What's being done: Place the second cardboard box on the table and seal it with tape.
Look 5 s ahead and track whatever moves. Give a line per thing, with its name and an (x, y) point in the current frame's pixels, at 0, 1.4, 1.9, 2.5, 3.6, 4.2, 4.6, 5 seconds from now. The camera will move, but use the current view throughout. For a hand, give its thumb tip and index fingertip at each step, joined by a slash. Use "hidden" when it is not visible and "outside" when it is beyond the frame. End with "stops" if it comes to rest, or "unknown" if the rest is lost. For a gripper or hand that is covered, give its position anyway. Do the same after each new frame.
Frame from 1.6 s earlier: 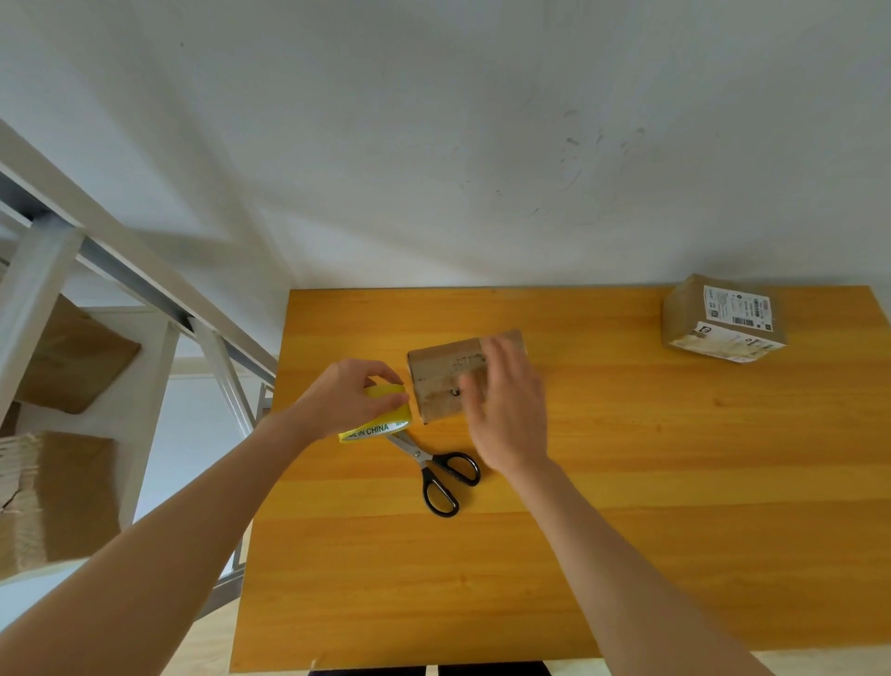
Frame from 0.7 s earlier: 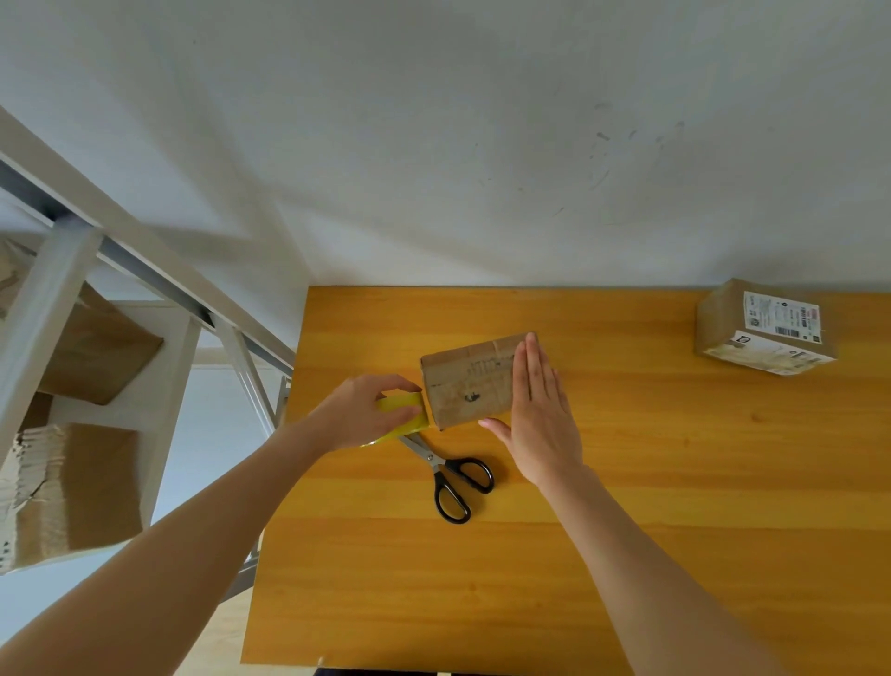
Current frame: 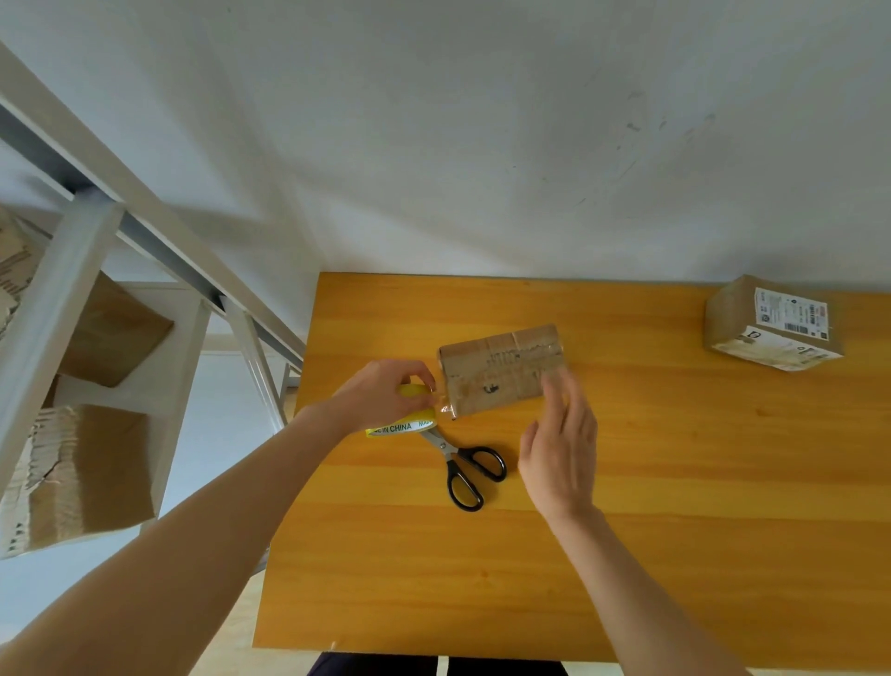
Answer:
yellow tape roll: (401, 413) (391, 407) (393, 405) (390, 396) (360, 429) stops
black-handled scissors: (455, 456) (458, 481) (449, 444) (454, 440) (468, 478) (467, 487) stops
left hand: (438, 396)/(435, 388) (434, 390)/(430, 383) (432, 387)/(427, 380) (412, 394)/(416, 386) (402, 437)/(405, 433) (460, 392)/(458, 350) (490, 377)/(466, 329) (467, 339)/(442, 331)
right hand: (535, 425)/(546, 376) (433, 489)/(453, 507) (427, 448)/(452, 491) (430, 443)/(452, 479) (482, 485)/(493, 461) (462, 416)/(482, 359) (508, 400)/(528, 326) (517, 351)/(561, 322)

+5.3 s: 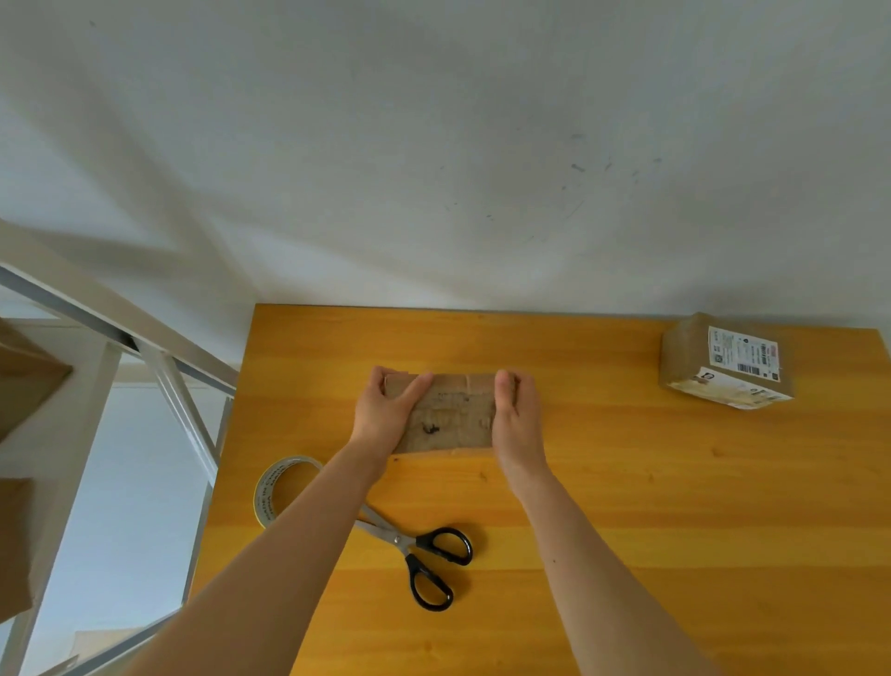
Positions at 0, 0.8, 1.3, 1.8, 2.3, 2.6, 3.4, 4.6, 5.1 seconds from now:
yellow tape roll: (292, 492) (292, 492) (295, 491) (283, 481) (301, 481) (317, 480) (320, 489) (333, 449) (324, 418)
left hand: (431, 366)/(408, 382) (379, 385)/(386, 366) (319, 513)/(321, 499) (285, 523)/(293, 519) (307, 515)/(315, 513) (322, 518)/(327, 510) (317, 482)/(312, 500) (342, 441)/(323, 452) (345, 403)/(316, 412)
right hand: (501, 371)/(496, 372) (528, 386)/(501, 388) (405, 491)/(408, 494) (327, 512)/(330, 490) (355, 489)/(366, 461) (367, 492)/(360, 483) (346, 471)/(349, 469) (379, 417)/(379, 433) (407, 402)/(408, 419)

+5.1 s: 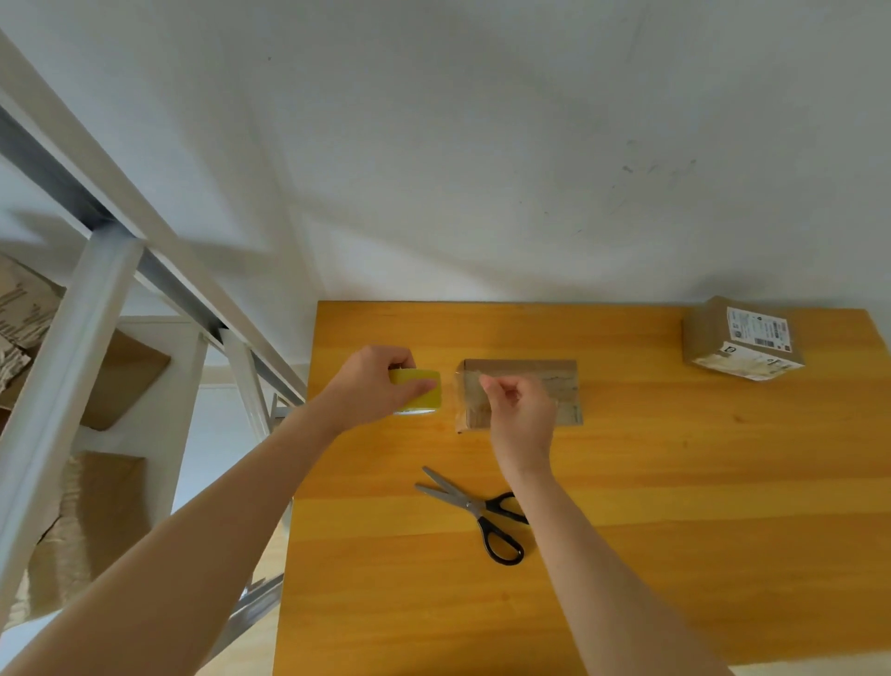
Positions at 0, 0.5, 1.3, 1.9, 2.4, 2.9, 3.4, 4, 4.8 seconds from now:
plain brown cardboard box: (519, 393) (519, 393) (518, 389) (471, 389) (506, 404) (520, 408) (529, 416) (532, 413) (482, 419)
yellow tape roll: (411, 392) (425, 392) (432, 398) (457, 355) (470, 354) (437, 359) (457, 385) (454, 391) (476, 383)
left hand: (430, 377)/(405, 385) (449, 383)/(431, 382) (433, 421)/(442, 375) (427, 357)/(437, 327) (444, 345)/(457, 313) (405, 363)/(427, 321) (425, 395)/(450, 351) (433, 390)/(449, 347) (433, 385)/(450, 347)
right hand: (486, 374)/(486, 388) (488, 381)/(495, 390) (471, 411)/(462, 342) (460, 418)/(491, 331) (506, 441)/(542, 364) (520, 450)/(557, 374) (525, 461)/(564, 384) (473, 424)/(489, 360) (499, 447)/(513, 365)

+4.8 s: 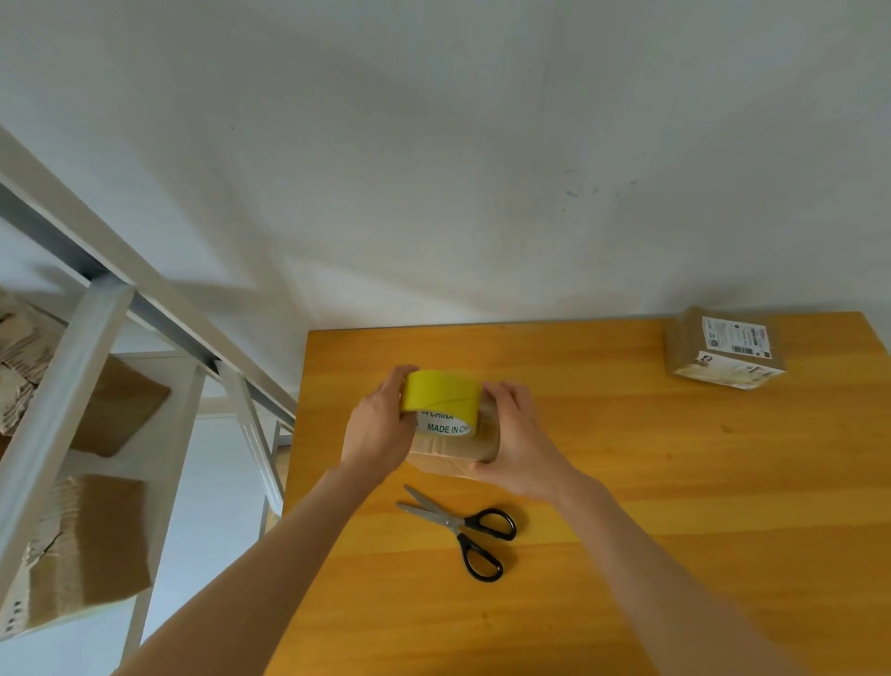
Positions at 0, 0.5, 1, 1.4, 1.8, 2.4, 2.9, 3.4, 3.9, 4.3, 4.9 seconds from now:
plain brown cardboard box: (454, 436) (473, 444) (466, 436) (465, 435) (464, 433) (465, 432) (434, 408) (445, 429) (492, 425) (520, 428) (521, 426)
yellow tape roll: (443, 401) (484, 434) (381, 392) (377, 402) (383, 415) (392, 424) (387, 384) (439, 384) (441, 379) (428, 384) (429, 405)
left hand: (402, 404)/(418, 367) (449, 429)/(462, 400) (349, 400)/(373, 357) (343, 415)/(367, 369) (353, 429)/(373, 383) (368, 425)/(384, 383) (355, 375)/(357, 328) (403, 383)/(421, 364) (418, 376)/(426, 335) (400, 393)/(423, 345) (403, 411)/(423, 363)
right hand: (467, 462)/(480, 383) (474, 480)/(500, 404) (479, 482)/(503, 406) (480, 482)/(503, 406) (481, 482)/(504, 407) (400, 461)/(429, 368) (401, 435)/(435, 355) (437, 446)/(471, 372) (479, 451)/(506, 378) (509, 464)/(534, 387) (513, 464)/(532, 387)

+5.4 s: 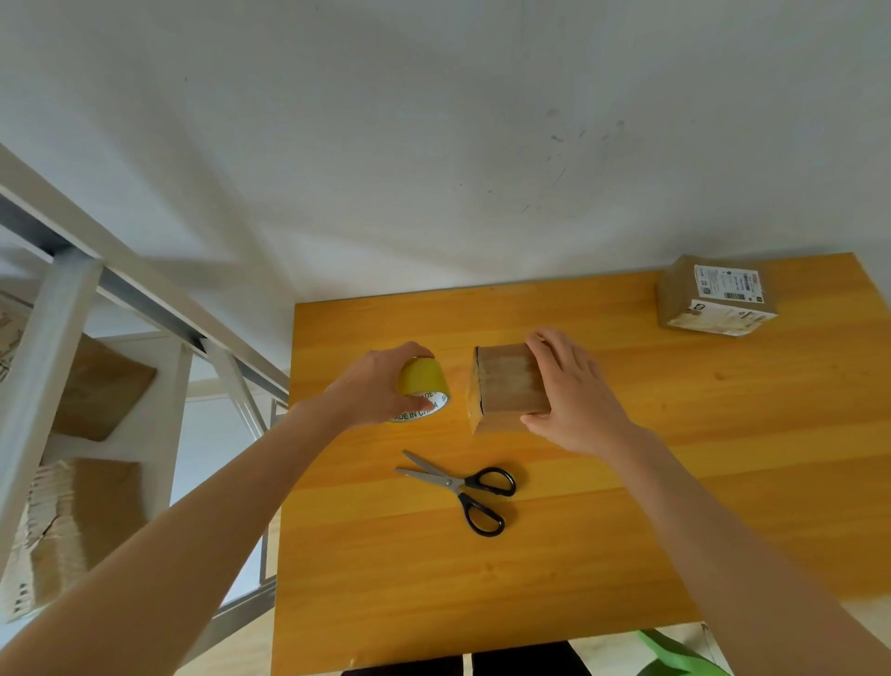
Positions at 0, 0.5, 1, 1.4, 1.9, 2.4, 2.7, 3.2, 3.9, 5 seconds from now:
plain brown cardboard box: (512, 386) (518, 385) (518, 385) (518, 385) (518, 385) (518, 385) (518, 385) (518, 385) (518, 385) (524, 371)
yellow tape roll: (419, 389) (420, 387) (411, 384) (407, 386) (409, 385) (413, 386) (408, 377) (391, 404) (387, 442) (389, 445)
black-handled scissors: (462, 486) (463, 487) (463, 489) (484, 495) (475, 441) (479, 428) (480, 426) (489, 428) (493, 477) (486, 485)
left hand: (432, 401)/(432, 352) (455, 397)/(444, 352) (448, 384)/(451, 355) (441, 383)/(452, 363) (444, 374)/(449, 365) (448, 371)/(455, 364) (437, 374)/(447, 360) (418, 400)/(408, 396) (427, 455)/(428, 430) (500, 364)/(470, 331)
right hand: (514, 414)/(527, 331) (476, 509)/(479, 494) (475, 492)/(482, 473) (448, 518)/(486, 508) (454, 440)/(458, 472) (454, 435)/(476, 470) (457, 434)/(479, 470) (463, 433)/(490, 465) (490, 488)/(517, 470) (510, 402)/(507, 337)

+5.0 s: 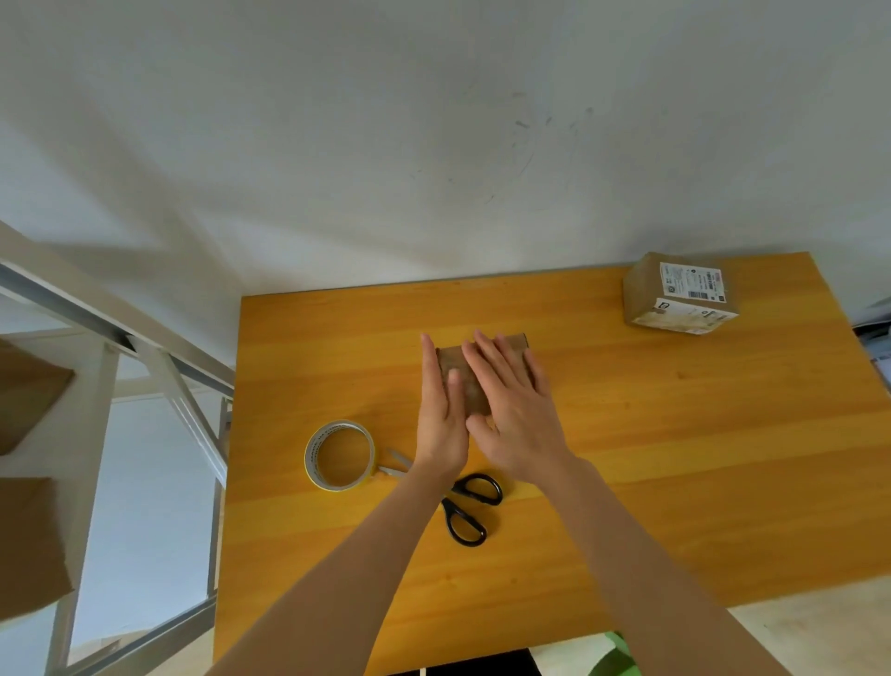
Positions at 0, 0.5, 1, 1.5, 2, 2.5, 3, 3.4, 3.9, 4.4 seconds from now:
plain brown cardboard box: (483, 376) (474, 369) (504, 376) (506, 379) (501, 370) (567, 304) (655, 274) (685, 270) (680, 279) (680, 279)
cardboard box with white labels: (679, 294) (679, 294) (679, 294) (679, 294) (679, 294) (679, 294) (743, 290) (772, 297) (767, 306) (767, 306)
left hand: (459, 368)/(428, 331) (472, 372)/(459, 333) (488, 409)/(490, 345) (509, 407)/(473, 352) (434, 423)/(481, 383) (505, 355)/(552, 310) (602, 295)/(661, 264) (630, 292)/(688, 253) (640, 324)/(655, 272) (469, 668)/(498, 564)
right hand: (470, 407)/(467, 338) (475, 411)/(508, 326) (524, 409)/(529, 338) (514, 412)/(544, 352) (522, 445)/(504, 384) (602, 372)/(574, 308) (679, 338)/(661, 277) (698, 315)/(696, 257) (699, 343)/(717, 274) (583, 660)/(624, 571)

